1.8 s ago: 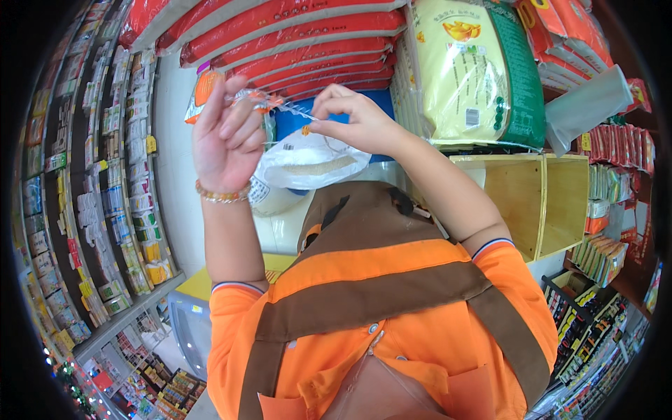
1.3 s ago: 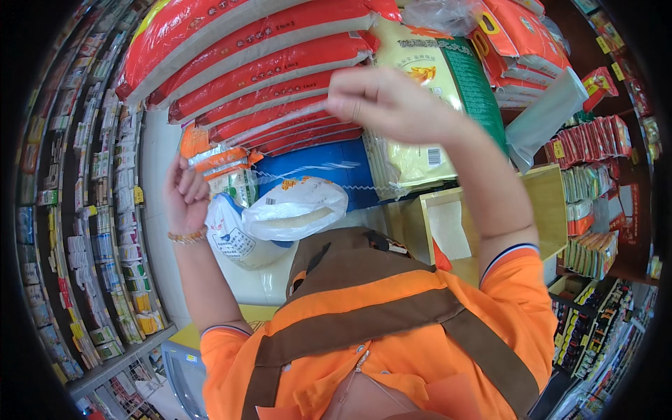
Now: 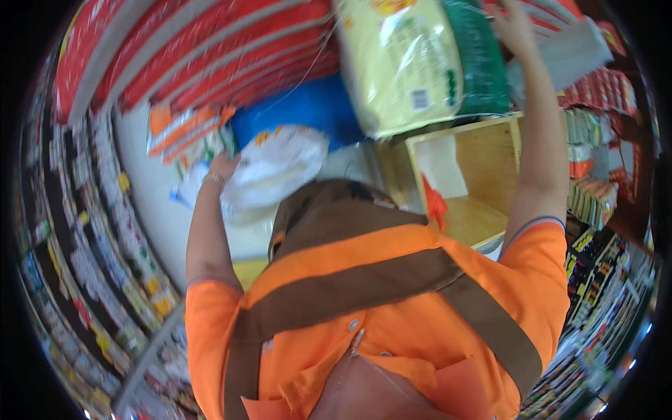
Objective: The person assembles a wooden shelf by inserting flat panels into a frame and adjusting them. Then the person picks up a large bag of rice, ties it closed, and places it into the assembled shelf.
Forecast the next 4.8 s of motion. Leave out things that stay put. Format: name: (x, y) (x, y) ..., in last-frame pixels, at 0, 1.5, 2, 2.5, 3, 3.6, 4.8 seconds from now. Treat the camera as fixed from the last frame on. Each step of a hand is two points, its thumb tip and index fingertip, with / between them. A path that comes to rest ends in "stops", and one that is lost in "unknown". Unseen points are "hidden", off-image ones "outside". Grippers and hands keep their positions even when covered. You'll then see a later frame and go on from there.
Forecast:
blue and white printed rice sack: (275, 168) (288, 158) (282, 167) (280, 161) (290, 161) (289, 155) (292, 149)
thin white stitching string: (304, 76) hidden hidden hidden hidden hidden (330, 89)
left hand: (240, 154)/(226, 151) (277, 169)/(270, 152) (285, 202)/(284, 201) (305, 191)/(304, 186) (293, 170)/(295, 146) (289, 175)/(291, 171) (269, 173)/(270, 162)
right hand: (492, 9)/outside (331, 165)/(342, 163) (336, 161)/(339, 166) (327, 170)/(328, 165) (308, 168)/(320, 136) (303, 183)/(312, 150) (275, 174)/(273, 159)

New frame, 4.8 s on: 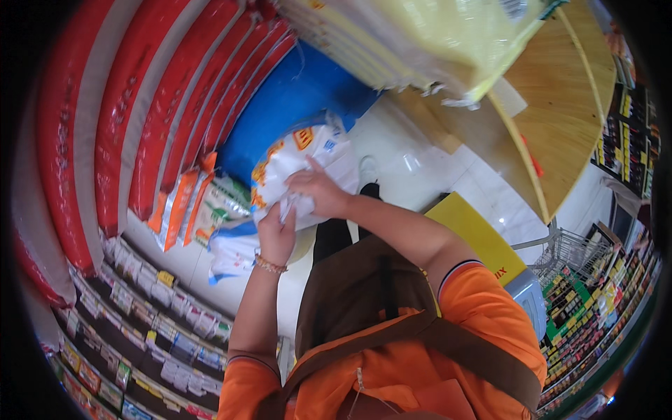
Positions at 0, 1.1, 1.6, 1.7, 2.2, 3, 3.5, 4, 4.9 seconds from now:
blue and white printed rice sack: (304, 170) (300, 171) (302, 171) (299, 168) (304, 164) (354, 185) (362, 186) (334, 224) (379, 236)
left hand: (295, 216)/(286, 202) (298, 210)/(297, 197) (305, 205)/(296, 187) (307, 205)/(301, 186) (302, 216)/(292, 189) (277, 177)/(277, 182) (303, 163)/(305, 173) (267, 184)/(272, 194) (227, 160)/(242, 154)
right hand: (302, 209)/(289, 195) (302, 197)/(303, 182) (308, 225)/(303, 164) (296, 221)/(293, 167) (280, 204)/(282, 189) (402, 211)/(408, 201) (430, 219)/(430, 217) (406, 237)/(417, 228) (510, 366)/(542, 323)

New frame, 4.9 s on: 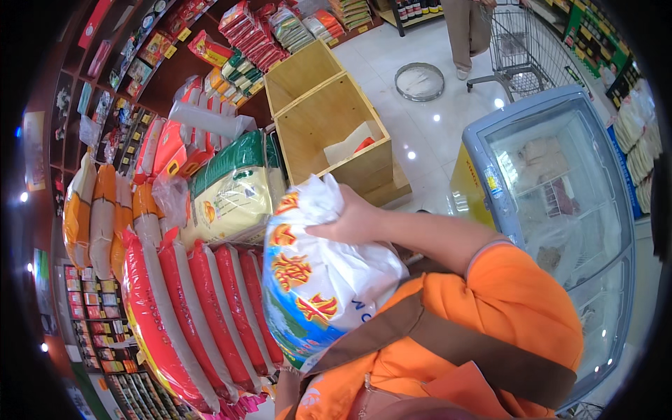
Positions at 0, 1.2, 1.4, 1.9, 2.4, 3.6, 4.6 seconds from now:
blue and white printed rice sack: (323, 275) (348, 154) (348, 157) (352, 158) (389, 183) (328, 100) (305, 83)
left hand: (284, 314)/(297, 312) (312, 271)/(329, 275) (314, 271)/(332, 275) (334, 262)/(349, 261) (379, 262)/(384, 257) (336, 169)/(336, 173) (269, 84)/(273, 86)
right hand: (308, 233)/(306, 206) (326, 91)/(330, 92) (332, 98)/(336, 101) (334, 103)/(338, 105) unknown

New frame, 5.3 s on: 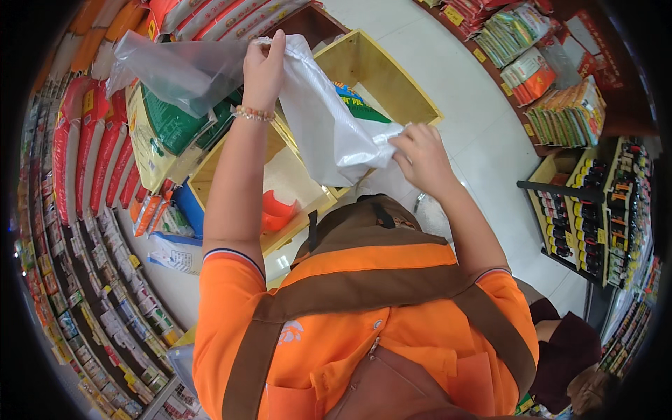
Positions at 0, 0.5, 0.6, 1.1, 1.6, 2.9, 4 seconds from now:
blue and white printed rice sack: (334, 118) (341, 111) (335, 107) (347, 105) (348, 92) (382, 30) (378, 28)
left hand: (278, 32)/(280, 48) (219, 44)/(226, 56) (202, 63)/(214, 69) (222, 76)/(236, 87) (208, 73)/(222, 76) (235, 8)/(249, 6) (221, 19)/(231, 18)
right hand: (399, 157)/(396, 145) (438, 83)/(439, 80) (444, 80)/(442, 74) (429, 81)/(439, 98) (443, 33)/(449, 48) outside outside

